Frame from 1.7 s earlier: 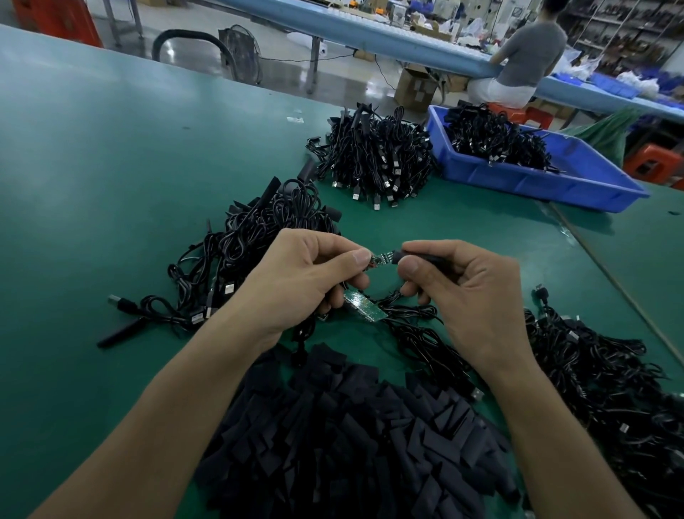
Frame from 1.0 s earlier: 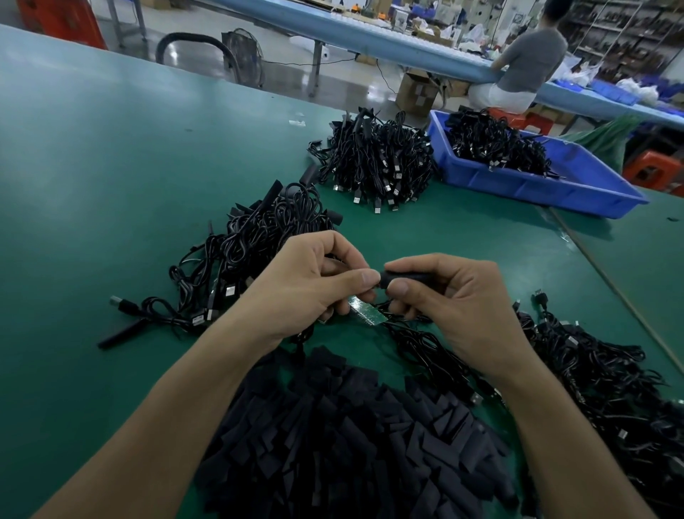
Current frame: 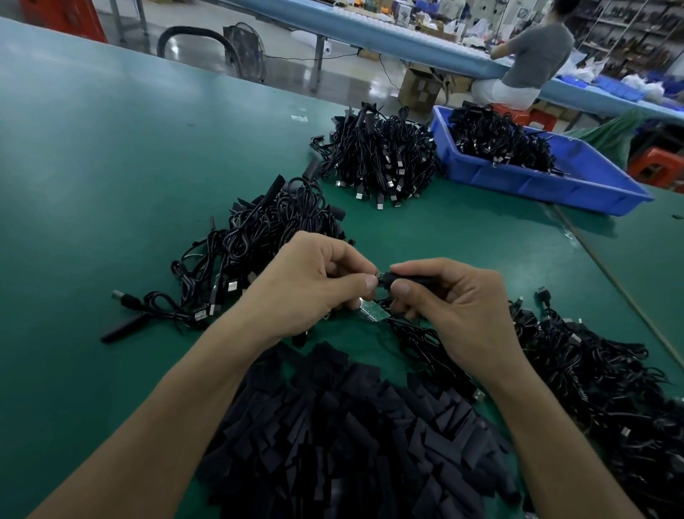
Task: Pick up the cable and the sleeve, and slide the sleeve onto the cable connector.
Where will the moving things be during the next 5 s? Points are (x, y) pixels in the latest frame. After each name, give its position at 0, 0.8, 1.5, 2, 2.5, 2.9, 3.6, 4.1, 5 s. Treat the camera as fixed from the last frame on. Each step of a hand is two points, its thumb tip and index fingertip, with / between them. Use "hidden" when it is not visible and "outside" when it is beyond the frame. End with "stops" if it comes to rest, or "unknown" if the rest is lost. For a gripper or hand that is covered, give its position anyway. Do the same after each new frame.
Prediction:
black USB cable with small circuit board: (302, 336) (319, 339) (340, 334) (358, 286) (371, 261) (287, 191) (239, 206) hidden hidden
black sleeve: (410, 281) (417, 283) (412, 256) (405, 252) (444, 209) (336, 141) (272, 168) hidden hidden
green circuit board strip with black cables: (422, 342) (422, 342) (422, 342) (422, 342) (422, 342) (409, 338) (416, 315) (412, 334) (451, 308)
left hand: (374, 280)/(376, 280) (378, 282)/(378, 280) (384, 279)/(376, 265) (383, 279)/(364, 273) (390, 293)/(382, 258) (316, 207)/(269, 154) (320, 212)/(318, 204) (393, 285)/(382, 288) (340, 199)/(344, 213)
right hand: (395, 284)/(391, 270) (401, 285)/(396, 274) (410, 257)/(432, 227) (391, 263)/(418, 221) (440, 214)/(456, 194) (381, 304)/(378, 283) (411, 277)/(407, 268) (392, 297)/(395, 294) (455, 239)/(467, 236)

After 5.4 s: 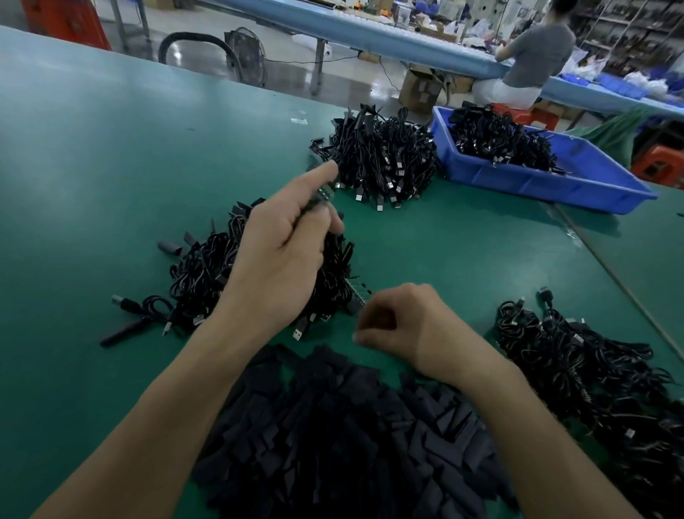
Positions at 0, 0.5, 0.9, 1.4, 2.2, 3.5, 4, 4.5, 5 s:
black USB cable with small circuit board: (326, 230) (342, 261) (345, 271) (349, 257) (352, 267) (339, 300) (335, 302) (334, 313) (338, 314)
black sleeve: hidden hidden (384, 298) (375, 326) (364, 363) (417, 274) (415, 271) (407, 280) (418, 285)
left hand: (319, 206)/(334, 158) (355, 250)/(370, 242) (350, 260)/(366, 254) (342, 261)/(354, 239) (353, 266)/(359, 254) (350, 262)/(358, 262) (352, 266)/(363, 270) (360, 271)/(368, 276) (376, 283)/(370, 285)
right hand: (351, 336)/(357, 332) (343, 383)/(364, 366) (372, 301)/(386, 284) (362, 377)/(355, 345) (376, 357)/(369, 355) (397, 273)/(399, 257) (397, 276)/(405, 245) (387, 286)/(384, 268) (404, 291)/(397, 273)

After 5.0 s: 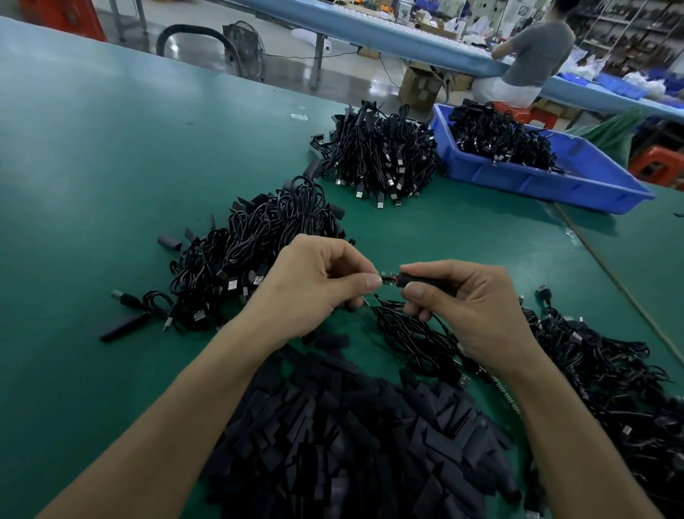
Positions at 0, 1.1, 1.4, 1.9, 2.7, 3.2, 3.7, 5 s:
green circuit board strip with black cables: (415, 338) (415, 338) (415, 338) (415, 338) (415, 338) (415, 338) (415, 338) (401, 303)
black USB cable with small circuit board: (340, 310) (339, 315) (341, 324) (345, 326) (359, 304) (357, 317) (357, 318) (295, 218)
black sleeve: (421, 282) (406, 262) (403, 252) (404, 249) (399, 238) (399, 242) (402, 252) (334, 180)
left hand: (378, 280)/(372, 282) (375, 283)/(364, 269) (378, 280)/(357, 264) (381, 277)/(355, 268) (390, 269)/(363, 255) (390, 274)/(365, 264) (392, 279)/(367, 267) (305, 221)/(303, 198)
right hand: (406, 288)/(400, 270) (401, 266)/(419, 237) (402, 257)/(422, 226) (402, 251)/(419, 217) (396, 240)/(413, 201) (389, 251)/(407, 220) (392, 249)/(395, 244) (384, 268)/(386, 251)

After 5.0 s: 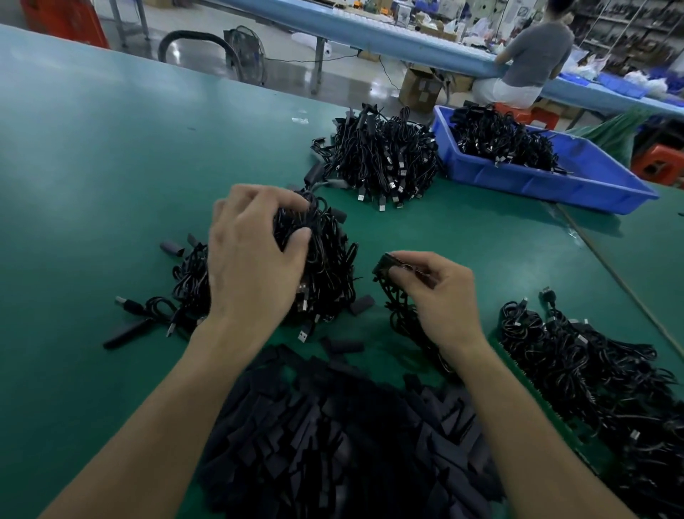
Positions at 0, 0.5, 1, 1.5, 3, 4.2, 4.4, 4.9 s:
green circuit board strip with black cables: (404, 307) (407, 334) (407, 331) (456, 284) hidden (415, 327) stops
black USB cable with small circuit board: hidden hidden hidden (317, 263) (318, 328) (309, 335) stops
black sleeve: hidden hidden hidden hidden (384, 308) (422, 269) (421, 270) (410, 283)
left hand: (307, 226)/(305, 203) (405, 285)/(387, 288) (397, 279)/(389, 287) (310, 165)/(321, 171) (350, 260)/(355, 250) (366, 268)/(368, 267) (370, 270)/(372, 269) (375, 291)/(375, 282)
right hand: (387, 272)/(389, 255) (399, 295)/(404, 286) (399, 287)/(394, 282) (487, 234)/(497, 234) (385, 299)/(380, 279) (403, 270)/(407, 260) (402, 269)/(408, 257) (401, 293)/(392, 274)

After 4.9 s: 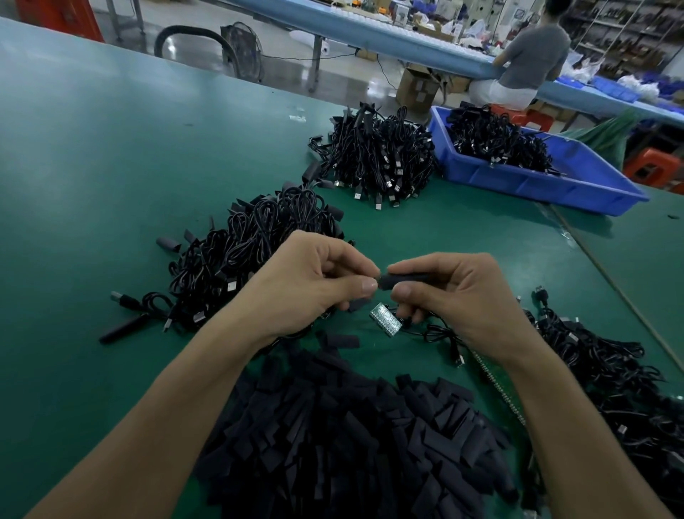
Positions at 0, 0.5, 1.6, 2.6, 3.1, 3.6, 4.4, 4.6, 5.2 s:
green circuit board strip with black cables: (411, 324) (411, 324) (411, 324) (411, 324) (411, 324) (411, 324) (395, 311) (406, 305) (401, 327)
black USB cable with small circuit board: (302, 333) (304, 335) (323, 331) (344, 328) (343, 327) (348, 317) (255, 219) (256, 214) hidden
black sleeve: (406, 280) (407, 277) (418, 280) (404, 250) (402, 248) (405, 242) (250, 144) (275, 173) (216, 218)
left hand: (371, 287)/(372, 279) (376, 274)/(367, 288) (376, 285)/(370, 294) (381, 272)/(386, 278) (383, 271)/(384, 277) (387, 268)/(386, 270) (265, 199)/(254, 183) (263, 216)/(262, 182) (405, 307)/(391, 299)
right hand: (397, 290)/(388, 271) (399, 277)/(395, 266) (398, 281)/(395, 270) (389, 260)/(422, 222) (397, 249)/(414, 212) (392, 250)/(400, 237) (377, 307)/(372, 290) (396, 284)/(412, 280) (408, 298)/(416, 293)

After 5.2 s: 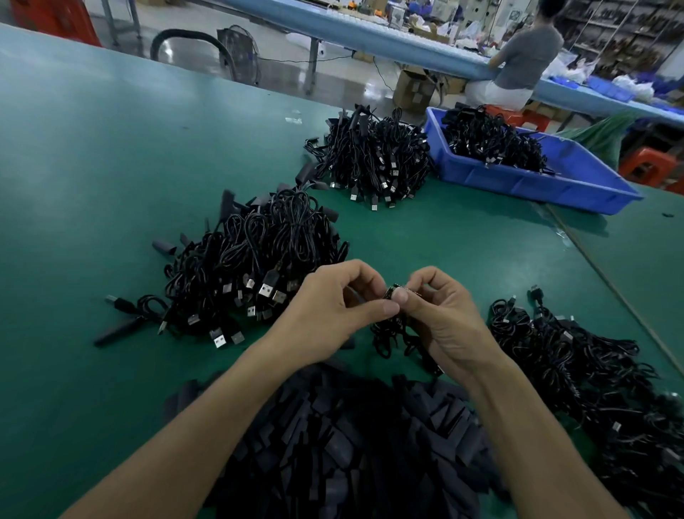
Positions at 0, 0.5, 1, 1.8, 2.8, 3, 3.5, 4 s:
green circuit board strip with black cables: (395, 326) (395, 330) (423, 312) (363, 352) stops
black USB cable with small circuit board: hidden hidden (343, 283) (333, 231) (345, 249) stops
black sleeve: (353, 302) (353, 302) (353, 302) (353, 302) (345, 304) (347, 319) (353, 303) (353, 303)
left hand: (399, 306)/(385, 299) (394, 305)/(389, 306) (339, 227)/(349, 231) (323, 225)/(340, 204) (339, 244)/(341, 237) stops
right hand: (401, 297)/(410, 292) (400, 300)/(399, 297) (449, 249)/(453, 258) (329, 340)/(331, 329) (351, 312)/(342, 299) (354, 316)/(338, 311) (313, 415)/(318, 379) (323, 376)/(336, 367)

